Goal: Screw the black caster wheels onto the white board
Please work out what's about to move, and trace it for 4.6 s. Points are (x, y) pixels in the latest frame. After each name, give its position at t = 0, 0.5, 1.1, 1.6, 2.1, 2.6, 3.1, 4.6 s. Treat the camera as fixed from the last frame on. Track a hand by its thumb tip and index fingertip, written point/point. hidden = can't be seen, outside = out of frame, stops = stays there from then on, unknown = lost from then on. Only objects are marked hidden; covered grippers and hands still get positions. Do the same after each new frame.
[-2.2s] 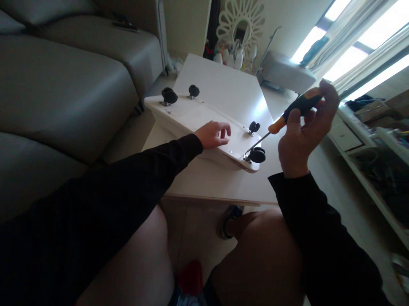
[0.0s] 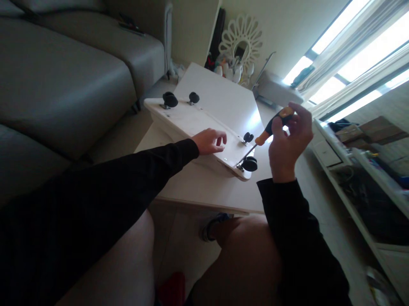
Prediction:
right hand: (275, 122)/(287, 107) (274, 121)/(290, 111) (280, 119)/(287, 109) (271, 123)/(281, 108) (268, 122)/(283, 111) (266, 121)/(282, 113) (270, 121)/(282, 108) (273, 119)/(283, 111)

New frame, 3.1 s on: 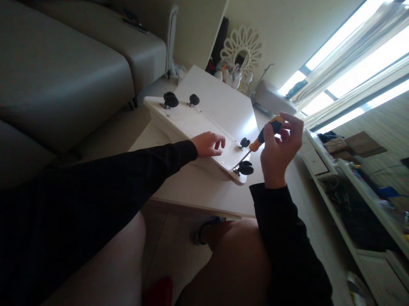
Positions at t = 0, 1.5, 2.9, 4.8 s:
orange and black screwdriver: (259, 141) (258, 141) (256, 141) (205, 175)
white board with black caster wheels: (198, 133) (198, 133) (197, 132) (212, 141)
right hand: (266, 129)/(278, 118) (269, 128)/(279, 121) (272, 125)/(274, 119) (205, 179)/(196, 176)

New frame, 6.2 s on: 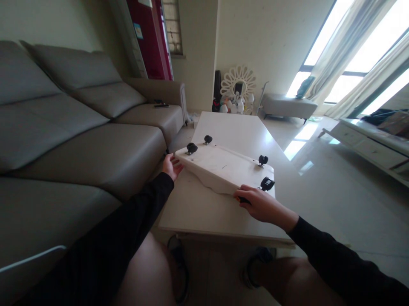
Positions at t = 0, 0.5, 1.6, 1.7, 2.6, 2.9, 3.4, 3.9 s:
orange and black screwdriver: (243, 200) (265, 182) (269, 183) (270, 183) (278, 161) (264, 158) (251, 156) (255, 157)
white board with black caster wheels: (227, 168) (237, 162) (250, 167) (250, 167) (245, 167) (248, 168) stops
left hand: (172, 155)/(176, 157) (185, 159)/(189, 160) (217, 174)/(223, 176) (218, 175)/(224, 177) (218, 179)/(222, 185) (216, 190)/(215, 189) (210, 190)/(210, 187) (211, 191)/(210, 188)
right hand: (242, 204)/(235, 200) (264, 184)/(258, 179) (265, 186)/(263, 182) (264, 185)/(263, 182) (282, 154)/(311, 142) (264, 153)/(283, 141) (252, 154)/(265, 146) (257, 154)/(275, 144)

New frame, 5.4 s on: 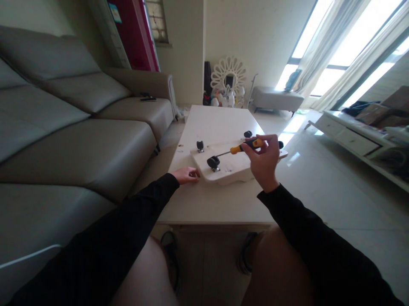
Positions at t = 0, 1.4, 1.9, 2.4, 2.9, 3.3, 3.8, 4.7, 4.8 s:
orange and black screwdriver: (241, 148) (237, 150) (247, 148) (243, 149) (248, 150) (247, 150) (245, 149) (251, 147) (250, 147)
right hand: (242, 145)/(256, 138) (238, 149)/(252, 141) (247, 146)/(259, 137) (243, 147)/(255, 138) (256, 142)/(272, 133) (250, 145)/(266, 135) (246, 145)/(260, 137) (255, 141)/(271, 133) (253, 141)/(269, 134)

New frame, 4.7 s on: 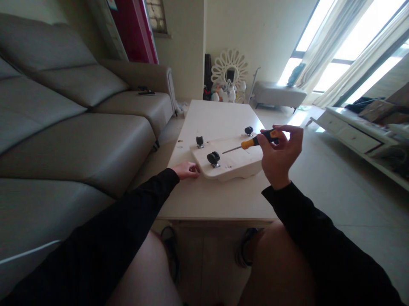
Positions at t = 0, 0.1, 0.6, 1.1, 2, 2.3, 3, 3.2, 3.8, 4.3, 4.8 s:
orange and black screwdriver: (252, 143) (252, 143) (243, 148) (250, 146) (243, 147) (246, 148) (249, 145) (249, 145) (232, 149) (249, 139) (254, 143)
right hand: (257, 136)/(274, 128) (255, 136)/(272, 129) (253, 137)/(266, 131) (255, 137)/(271, 130) (250, 140)/(268, 132) (250, 140)/(266, 131) (252, 141)/(268, 131) (252, 141)/(268, 132) (236, 146)/(246, 135) (250, 138)/(266, 127) (256, 140)/(274, 128)

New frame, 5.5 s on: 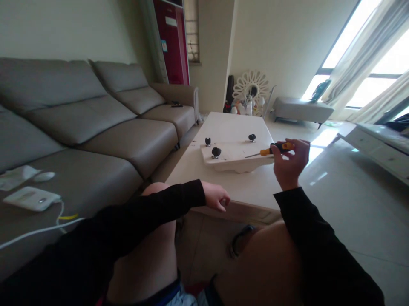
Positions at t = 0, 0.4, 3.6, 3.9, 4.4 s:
orange and black screwdriver: (270, 151) (290, 152) (209, 133) (211, 136) (213, 135)
left hand: (223, 214)/(224, 211) (251, 204)/(251, 202) (237, 190)/(237, 190) (208, 165)/(207, 164) unknown
right hand: (272, 147)/(286, 141) (293, 146)/(318, 144) (208, 127)/(208, 119) (209, 127)/(208, 121) (213, 129)/(211, 120)

